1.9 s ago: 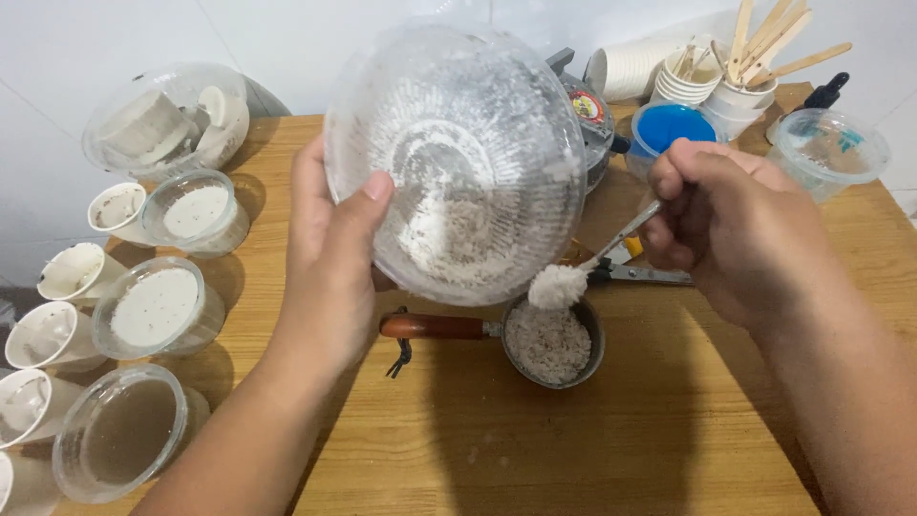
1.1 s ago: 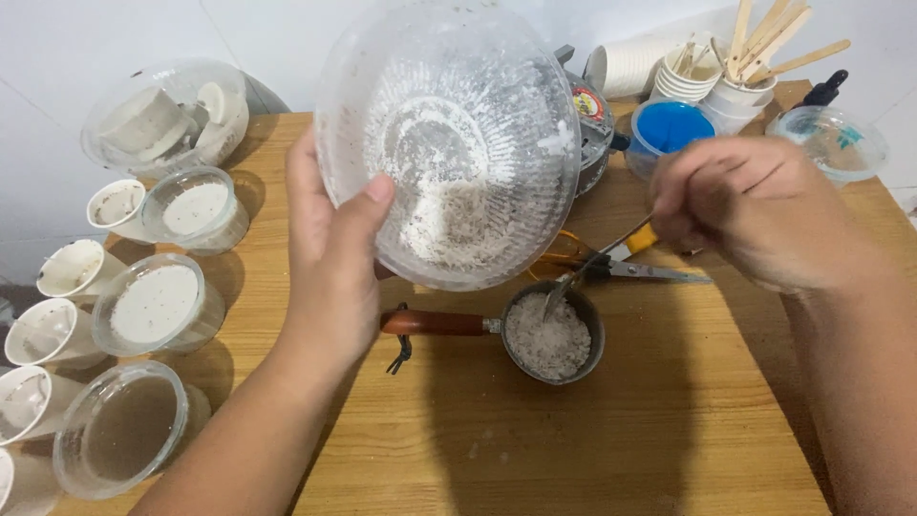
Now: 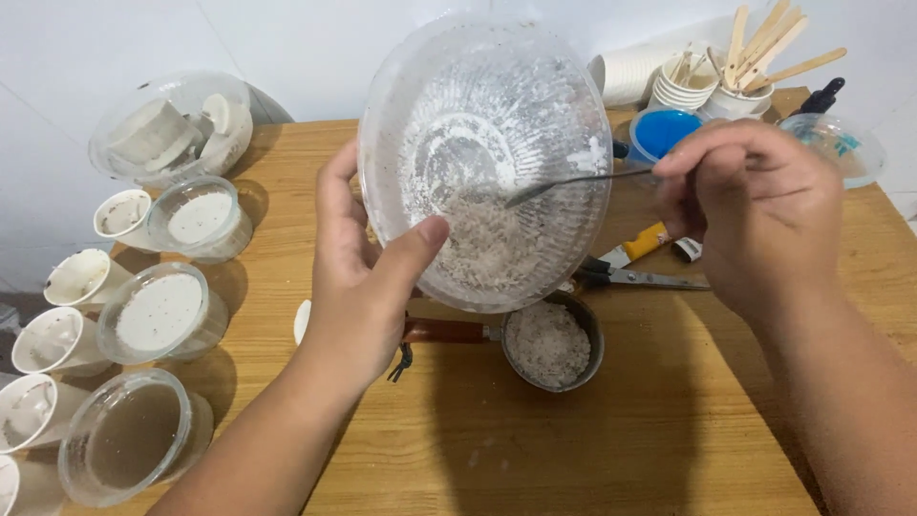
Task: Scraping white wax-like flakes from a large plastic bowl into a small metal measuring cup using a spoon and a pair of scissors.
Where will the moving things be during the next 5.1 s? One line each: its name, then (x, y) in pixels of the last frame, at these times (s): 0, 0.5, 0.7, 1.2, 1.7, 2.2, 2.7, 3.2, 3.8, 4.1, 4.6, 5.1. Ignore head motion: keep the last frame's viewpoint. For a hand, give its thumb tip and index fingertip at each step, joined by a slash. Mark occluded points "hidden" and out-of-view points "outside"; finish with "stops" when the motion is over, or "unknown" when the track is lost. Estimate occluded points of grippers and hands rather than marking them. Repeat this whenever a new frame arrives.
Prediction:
clear plastic bowl with white flake residue: (484, 162) (468, 165) (462, 167) (484, 175) (478, 170) (436, 148) (440, 147) (448, 151) (479, 165) (467, 164) (470, 169) (486, 172)
small metal spoon: (587, 179) (567, 227) (559, 237) (583, 214) (592, 207) (606, 242) (580, 283) (605, 252) (607, 218) (582, 237) (554, 255) (568, 237)
left hand: (437, 223)/(385, 135) (423, 202)/(375, 154) (417, 197)/(380, 165) (428, 212)/(394, 159) (417, 204)/(390, 154) (378, 187)/(348, 141) (376, 186)/(351, 136) (391, 191)/(358, 138) (443, 220)/(377, 151) (436, 213)/(373, 159) (460, 224)/(384, 172) (450, 219)/(392, 159)
right hand: (714, 140)/(674, 178) (635, 169)/(617, 221) (623, 185)/(612, 226) (660, 163)/(645, 198) (688, 137)/(664, 184) (665, 146)/(666, 196) (637, 211)/(620, 254) (692, 206)/(671, 220) (699, 174)/(670, 208) (672, 183)/(649, 231) (623, 204)/(614, 242) (658, 178)/(637, 220)

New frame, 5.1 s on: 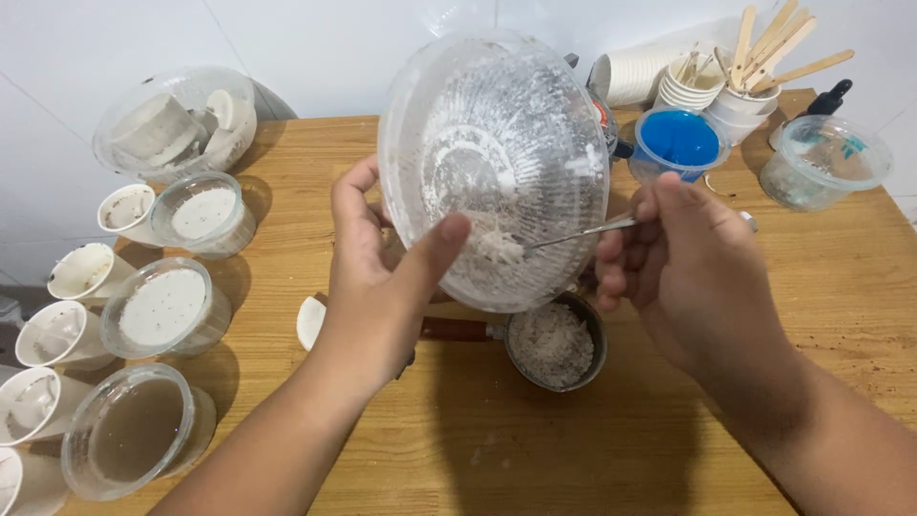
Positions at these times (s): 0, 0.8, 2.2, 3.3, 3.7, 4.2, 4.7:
clear plastic bowl with white flake residue: (493, 169) (442, 144) (523, 185) (522, 193) (526, 199) (533, 204) (532, 205)
small metal spoon: (573, 236) (588, 276) (557, 239) (555, 276) (562, 275) (544, 236) (559, 239)
left hand: (456, 216)/(397, 156) (394, 189)/(358, 146) (435, 228)/(426, 138) (416, 218)/(422, 139) (421, 222)/(431, 138) stops
right hand: (665, 178)/(644, 220) (638, 195)/(617, 246) (628, 236)/(598, 249) (646, 335)/(594, 309) (664, 300)/(608, 297) (644, 279)/(580, 250) (666, 235)/(599, 250)

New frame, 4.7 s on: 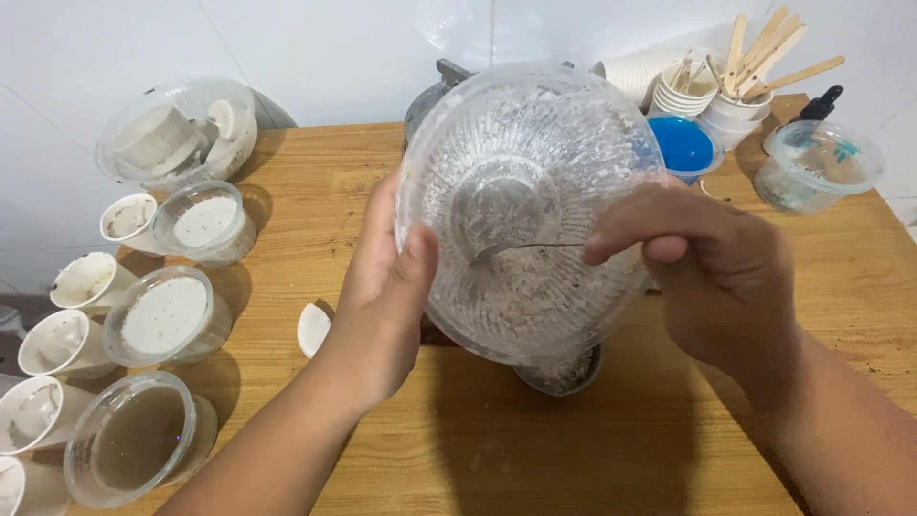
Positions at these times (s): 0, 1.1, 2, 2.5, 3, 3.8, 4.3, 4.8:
clear plastic bowl with white flake residue: (529, 212) (516, 198) (474, 170) (466, 168) (487, 175) (449, 168) (437, 158) (445, 163)
small metal spoon: (556, 245) (553, 210) (598, 204) (568, 239) (567, 246) (605, 256) (581, 284) (593, 300)
left hand: (418, 230)/(434, 147) (412, 220)/(425, 146) (403, 210)/(374, 142) (416, 204)/(369, 149) (460, 233)/(387, 150) (401, 199)/(366, 148) (384, 194)/(351, 146) (395, 198)/(359, 140)
right hand: (659, 241)/(595, 255) (667, 216)/(607, 217) (668, 168)/(632, 191) (628, 191)/(607, 228) (632, 196)/(614, 226) (666, 166)/(676, 203) (655, 225)/(630, 264) (665, 262)/(652, 295)

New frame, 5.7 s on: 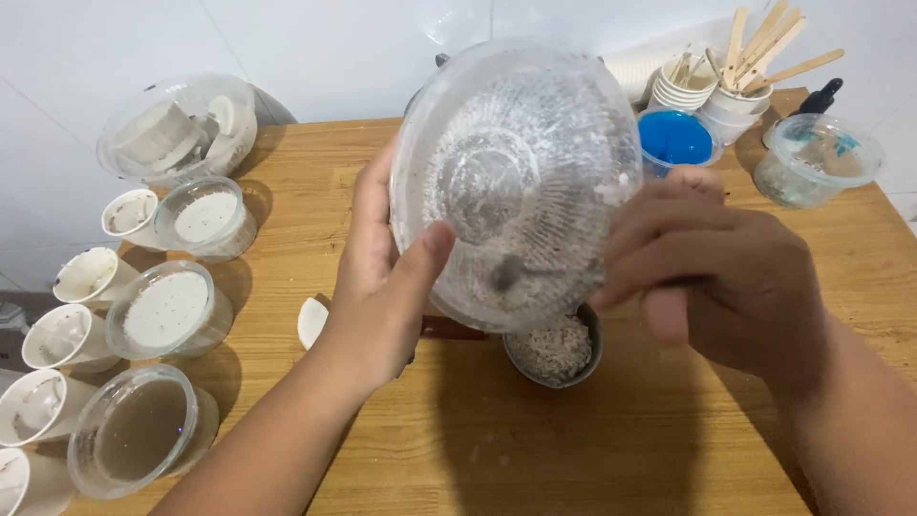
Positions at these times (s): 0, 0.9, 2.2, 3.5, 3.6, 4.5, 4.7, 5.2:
clear plastic bowl with white flake residue: (516, 185) (502, 190) (528, 207) (542, 209) (539, 205) (553, 233) (559, 231) (519, 193)
small metal spoon: (570, 274) (530, 296) (595, 240) (614, 277) (636, 270) (573, 272) (590, 281) (599, 228)
left hand: (442, 222)/(414, 129) (422, 222)/(407, 143) (451, 274)/(418, 135) (469, 289)/(417, 145) (462, 284)/(413, 143) (472, 292)/(453, 168) (478, 300)/(453, 166) (438, 231)/(411, 132)
right hand: (657, 337)/(606, 310) (631, 345)/(575, 340) (682, 268)/(636, 291) (710, 297)/(660, 308) (720, 291)/(670, 306) (659, 312)/(607, 298) (687, 294)/(632, 300) (649, 229)/(615, 196)

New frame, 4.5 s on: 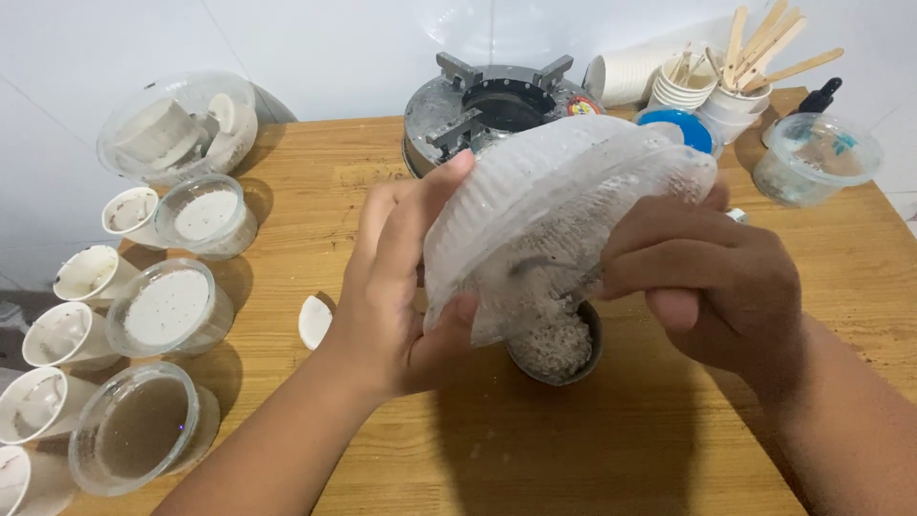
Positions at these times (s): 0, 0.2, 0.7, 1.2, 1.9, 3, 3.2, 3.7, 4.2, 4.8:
clear plastic bowl with white flake residue: (556, 229) (562, 227) (521, 190) (512, 178) (578, 135) (555, 176) (542, 189) (515, 205) (528, 220) (530, 218)
empty clear ribbed plastic bowl: hidden hidden hidden hidden (346, 112) (322, 139) stops
small metal spoon: (576, 268) (593, 277) (601, 225) (584, 214) (643, 176) (634, 199) (622, 208) (586, 246) (585, 239) (577, 238)
left hand: (475, 288)/(456, 164) (481, 296)/(456, 163) (441, 227)/(414, 129) (427, 209)/(404, 131) (264, 149)/(250, 108) (302, 183)/(295, 181) (381, 206)/(370, 123) (416, 213)/(415, 145) (432, 221)/(437, 145) (429, 220)/(435, 147)
right hand: (662, 308)/(609, 295) (690, 290)/(634, 297) (652, 226)/(617, 193) (629, 181)/(600, 192) (699, 127)/(681, 225) (664, 148)/(652, 209) (654, 159)/(640, 200) (635, 239)/(603, 207) (648, 239)/(597, 245) (658, 255)/(601, 259)

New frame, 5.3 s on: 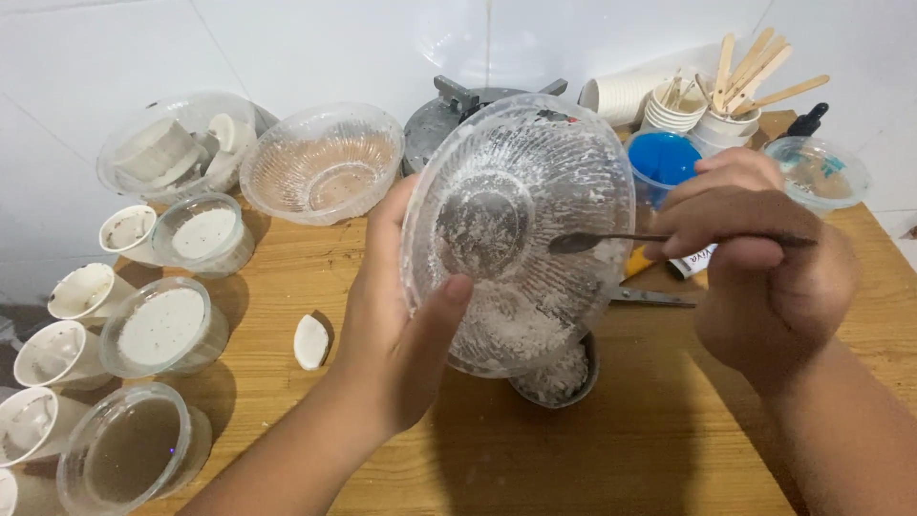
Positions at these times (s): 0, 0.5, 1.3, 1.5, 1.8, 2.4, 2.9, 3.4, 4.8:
clear plastic bowl with white flake residue: (517, 235) (515, 236) (542, 247) (540, 244) (543, 246) (551, 253) stops
small metal spoon: (652, 238) (637, 257) (602, 273) (617, 281) (611, 280) (602, 301) (610, 287) (593, 299) (567, 302)
left hand: (462, 279)/(430, 171) (447, 274)/(424, 163) (438, 321)/(448, 193) (435, 317)/(444, 190) (436, 318)/(446, 194) (440, 306)/(452, 200) (439, 309)/(450, 201) (446, 294)/(449, 203) (467, 290)/(451, 201)
right hand: (757, 249)/(681, 247) (703, 303)/(665, 283) (684, 317)/(629, 300) (661, 297)/(642, 312) (682, 302)/(635, 304) (663, 313)/(623, 318) (693, 298)/(626, 303) (675, 307)/(619, 308) (652, 324)/(590, 318)

